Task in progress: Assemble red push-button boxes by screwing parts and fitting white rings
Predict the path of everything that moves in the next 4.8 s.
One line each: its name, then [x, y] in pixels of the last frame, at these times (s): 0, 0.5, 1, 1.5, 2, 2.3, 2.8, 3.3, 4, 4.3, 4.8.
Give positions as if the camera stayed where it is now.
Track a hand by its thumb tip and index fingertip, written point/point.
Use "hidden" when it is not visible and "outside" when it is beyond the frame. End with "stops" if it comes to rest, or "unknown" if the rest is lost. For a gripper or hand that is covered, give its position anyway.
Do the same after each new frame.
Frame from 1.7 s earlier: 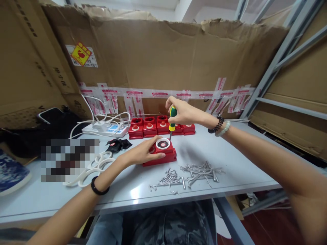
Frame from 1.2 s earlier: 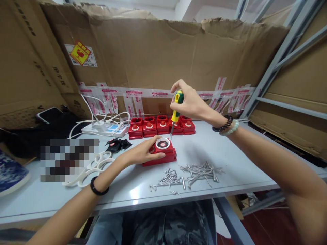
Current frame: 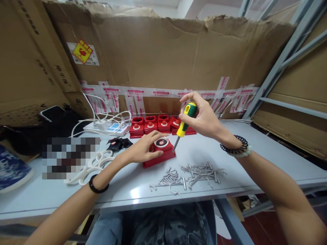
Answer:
green and yellow screwdriver: [183, 126] [173, 130] [175, 132] [175, 132] [166, 136] [171, 135] [167, 137] [171, 137] stops
red button box cover: [160, 149] [154, 148] [159, 149] stops
red button box base: [160, 160] [153, 161] [160, 164] stops
white plastic ring: [161, 142] [155, 137] stops
black button insert: [161, 143] [155, 137] stops
left hand: [162, 152]/[169, 137] [158, 143]/[157, 133] [160, 143]/[158, 137] [161, 143]/[158, 136] [160, 144]/[161, 133] stops
right hand: [182, 116]/[182, 103] [171, 119]/[172, 110] [173, 122]/[173, 114] [171, 122]/[173, 114] [158, 122]/[165, 123] [165, 131]/[161, 126] [161, 133]/[156, 127] [165, 130]/[164, 124] [162, 125]/[165, 128] [163, 130]/[161, 120] [165, 126]/[163, 122]

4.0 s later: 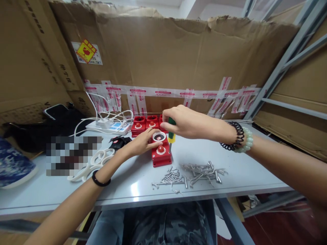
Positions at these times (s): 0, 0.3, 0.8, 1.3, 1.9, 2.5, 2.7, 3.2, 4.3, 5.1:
green and yellow screwdriver: [172, 135] [173, 136] [173, 134] [172, 132] [173, 134] [170, 134] [171, 134] [185, 124] [194, 129] [181, 130]
red button box cover: [160, 148] [160, 148] [160, 148] [161, 148] [161, 147] [161, 147] [161, 147] [161, 147] [164, 155] [162, 146]
left hand: [162, 143]/[163, 134] [162, 143]/[163, 134] [162, 143]/[164, 133] [162, 143]/[163, 134] [163, 143]/[163, 134] [162, 143]/[163, 135] [162, 143]/[163, 134] [163, 143]/[164, 131] [176, 156]/[168, 154] [159, 146]/[162, 131]
right hand: [165, 124]/[168, 127] [166, 129]/[165, 120] [168, 126]/[166, 122] [170, 131]/[164, 122] [168, 126]/[163, 117] [172, 136]/[165, 126] [165, 127]/[170, 125] [184, 114]/[179, 107] [192, 121]/[192, 112] [179, 119]/[178, 110]

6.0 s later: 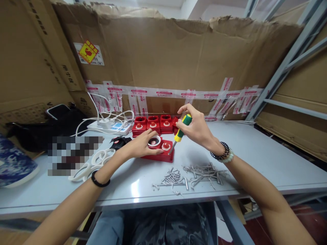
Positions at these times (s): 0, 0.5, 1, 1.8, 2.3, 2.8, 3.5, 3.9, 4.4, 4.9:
green and yellow screwdriver: [180, 133] [176, 133] [174, 132] [176, 133] [173, 137] [173, 135] stops
right hand: [180, 122]/[179, 115] [172, 117]/[175, 121] [171, 113]/[176, 118] [174, 114]/[178, 119] [165, 119]/[176, 121] [168, 129]/[166, 120] [169, 124]/[167, 117] [166, 125]/[170, 116] [172, 127]/[163, 116] [173, 132]/[166, 122]

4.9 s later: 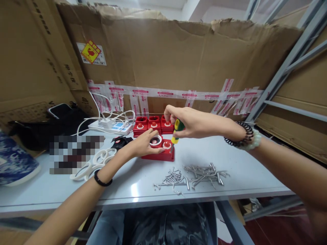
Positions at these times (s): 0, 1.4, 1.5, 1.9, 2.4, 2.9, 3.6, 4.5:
green and yellow screwdriver: [177, 134] [177, 136] [175, 134] [173, 132] [179, 127] [174, 146] hidden [176, 143]
right hand: [175, 132]/[168, 122] [174, 129]/[167, 117] [174, 134]/[166, 120] [172, 132]/[168, 119] [177, 123]/[172, 112] [166, 152]/[177, 154] [171, 152]/[172, 151] [165, 160]/[166, 137]

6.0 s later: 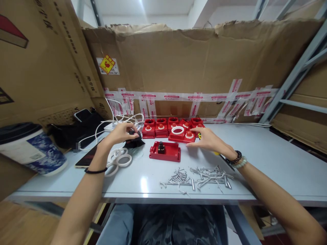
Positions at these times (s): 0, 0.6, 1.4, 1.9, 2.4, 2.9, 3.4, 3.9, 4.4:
green and yellow screwdriver: [201, 138] [201, 138] [200, 136] [209, 161] [205, 156] stops
red button box cover: [183, 134] [182, 136] [171, 133] [171, 133] [197, 139] [190, 150] [182, 144] [177, 140] [182, 132]
white plastic ring: [177, 130] [176, 131] [162, 133] [162, 132] [185, 138] [177, 147] [173, 137] [170, 137] [175, 132]
black button insert: [132, 132] [136, 144] hidden hidden hidden hidden hidden hidden hidden
left hand: [140, 135]/[137, 134] [138, 154]/[145, 147] [165, 138]/[166, 126] [165, 136]/[165, 126] [185, 149]/[190, 132] [183, 159]/[182, 138] [176, 146]/[175, 131] [168, 127]/[174, 132] [175, 140]/[178, 124]
right hand: [187, 145]/[189, 129] [186, 146]/[188, 131] [185, 139]/[186, 123] [187, 150]/[183, 144] [195, 122]/[181, 138] unknown

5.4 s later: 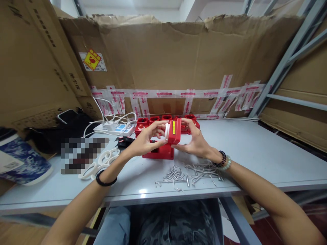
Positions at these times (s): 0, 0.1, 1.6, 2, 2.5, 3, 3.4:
red button box cover: [175, 130] [175, 131] [179, 125] [184, 125] [182, 133] [183, 133] [183, 130]
red button box base: [159, 152] [159, 152] [159, 152] [159, 152] [161, 150] [170, 152] [169, 152]
white plastic ring: [167, 131] [167, 132] [154, 163] [153, 167] stops
left hand: [167, 142]/[169, 123] [167, 141]/[169, 124] [148, 171]/[157, 164] [158, 155]/[160, 149] [158, 155]/[162, 137] [169, 152]/[169, 137] [170, 146]/[166, 143]
right hand: [173, 147]/[178, 121] [174, 147]/[177, 121] [177, 140]/[183, 113] [181, 131]/[186, 112] [181, 127]/[178, 127] [185, 125]/[180, 129] [185, 123]/[181, 127]

